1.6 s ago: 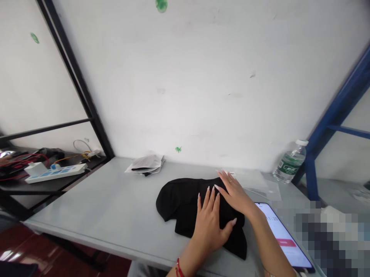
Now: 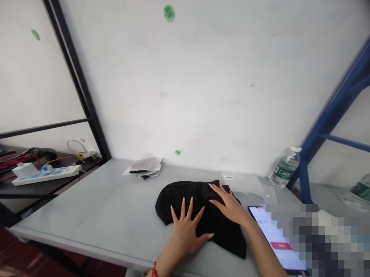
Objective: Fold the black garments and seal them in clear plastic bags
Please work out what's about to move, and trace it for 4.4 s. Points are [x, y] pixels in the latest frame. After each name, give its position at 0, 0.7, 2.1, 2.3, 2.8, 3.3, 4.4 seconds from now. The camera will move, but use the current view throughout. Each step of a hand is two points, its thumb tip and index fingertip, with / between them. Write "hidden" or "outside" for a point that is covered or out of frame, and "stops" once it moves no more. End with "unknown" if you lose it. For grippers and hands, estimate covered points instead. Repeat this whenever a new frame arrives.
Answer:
clear plastic bag: [242, 183] [242, 183] [198, 175] [197, 176] [197, 178] [196, 178] [194, 183]
left hand: [213, 236]/[204, 206] [197, 188]/[195, 180] [188, 183]/[185, 187] [186, 185]/[186, 189] [189, 189]/[191, 188] [189, 188]/[192, 189] [189, 190]/[191, 193]
right hand: [211, 199]/[209, 185] [215, 214]/[209, 186] [213, 205]/[211, 183] [213, 205]/[212, 184] [217, 205]/[213, 184] [220, 205]/[213, 185] unknown

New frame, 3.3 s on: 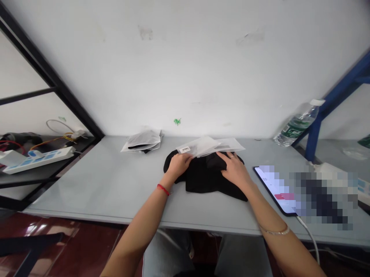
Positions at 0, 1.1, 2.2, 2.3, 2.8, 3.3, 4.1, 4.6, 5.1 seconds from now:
black garment: [221, 165] hidden [208, 164] [208, 163] [198, 154] [195, 161] [192, 157] [189, 153] [189, 155]
clear plastic bag: [198, 146] [196, 151] [191, 146] [192, 146] [179, 145] [182, 143] [184, 141] [181, 141] [186, 143]
left hand: [193, 157]/[195, 158] [193, 159]/[194, 161] [189, 155]/[192, 156] [188, 156]/[192, 157] [182, 155]/[186, 156] [180, 151]/[183, 151] [180, 149]/[184, 147] [185, 152]/[191, 151] [184, 148]/[188, 147]

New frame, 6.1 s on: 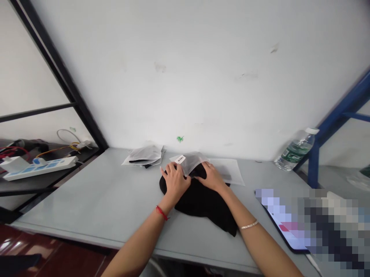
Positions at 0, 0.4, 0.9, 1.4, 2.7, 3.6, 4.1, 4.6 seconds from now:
left hand: [186, 175]/[184, 171] [194, 176]/[195, 161] [191, 176]/[197, 167] [187, 176]/[193, 172] [189, 167]/[192, 161] [184, 165]/[190, 167] [189, 169]/[197, 165] [192, 175]/[192, 160]
right hand: [198, 176]/[199, 158] [200, 176]/[201, 167] [201, 175]/[199, 172] [199, 166]/[203, 161] [204, 171]/[205, 172] [203, 172]/[204, 173] [199, 179]/[196, 161] [199, 179]/[195, 165]

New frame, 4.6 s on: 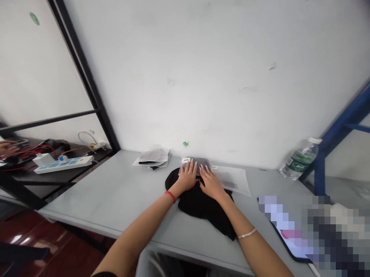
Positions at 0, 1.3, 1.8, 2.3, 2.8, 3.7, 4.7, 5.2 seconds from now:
black garment: [197, 169] [196, 167] [187, 167] [189, 165] [154, 153] [152, 156] stops
black garment: [202, 203] [202, 203] [202, 203] [202, 203] [202, 203] [208, 191] [207, 195] [207, 195]
clear plastic bag: [195, 166] [195, 164] [186, 164] [189, 162] [154, 150] [151, 153] stops
clear plastic bag: [231, 179] [231, 179] [230, 185] [216, 179] [232, 180] [229, 173] [217, 171] [215, 172]
left hand: [197, 179]/[197, 164] [195, 168]/[198, 158] [187, 173]/[188, 159] [188, 165]/[189, 158] [152, 158]/[159, 145] [211, 182]/[211, 169] [211, 177]/[207, 167] [202, 173]/[202, 169]
right hand: [203, 182]/[200, 169] [206, 183]/[204, 168] [207, 181]/[207, 168] [207, 183]/[208, 167] [207, 182]/[207, 171] [223, 182]/[231, 172] [228, 175]/[221, 173] [224, 178]/[222, 173]

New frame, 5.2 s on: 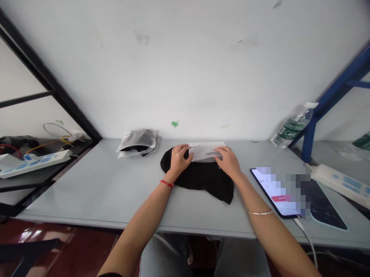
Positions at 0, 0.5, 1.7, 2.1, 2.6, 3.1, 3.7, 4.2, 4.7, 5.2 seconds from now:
black garment: [199, 175] [200, 174] [194, 187] [193, 184] [188, 184] [190, 182] [190, 182] [194, 179] [194, 179] [195, 183]
left hand: [193, 153]/[193, 149] [199, 192]/[200, 172] [184, 187]/[190, 188] [186, 177]/[182, 177] [163, 204]/[171, 191] [170, 183]/[168, 168] [187, 198]/[190, 180] [187, 165]/[184, 156] [178, 167]/[174, 159] [176, 168]/[174, 163]
right hand: [216, 155]/[214, 150] [210, 161]/[203, 157] [222, 186]/[213, 184] [206, 189]/[200, 173] [196, 205]/[190, 183] [196, 205]/[188, 188] [198, 188]/[193, 173] [202, 163]/[201, 155] [212, 162]/[210, 161] [212, 165]/[214, 164]

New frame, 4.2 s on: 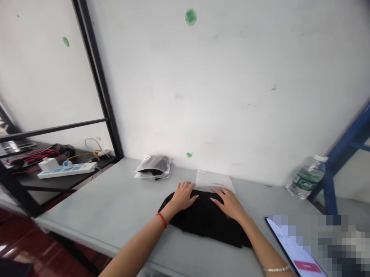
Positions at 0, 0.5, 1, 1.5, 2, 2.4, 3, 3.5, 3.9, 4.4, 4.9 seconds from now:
black garment: [203, 215] [204, 216] [205, 219] [206, 209] [207, 215] [207, 217] [207, 215] [208, 215] [208, 215] [212, 217] [218, 217]
left hand: [198, 197]/[196, 187] [188, 198]/[186, 188] [188, 198]/[186, 193] [178, 188]/[183, 190] [179, 195]/[188, 192] [178, 197]/[186, 201] [194, 206]/[194, 190] [194, 192]/[196, 184] [174, 217]/[177, 204] [179, 202]/[174, 193] [193, 199]/[187, 191]
right hand: [213, 198]/[213, 190] [224, 199]/[222, 198] [224, 202]/[226, 202] [234, 200]/[227, 198] [237, 215]/[229, 211] [237, 217]/[230, 217] [201, 213]/[200, 195] [208, 220]/[206, 202] [208, 219]/[204, 201] [199, 231]/[191, 211] [200, 229]/[203, 195]

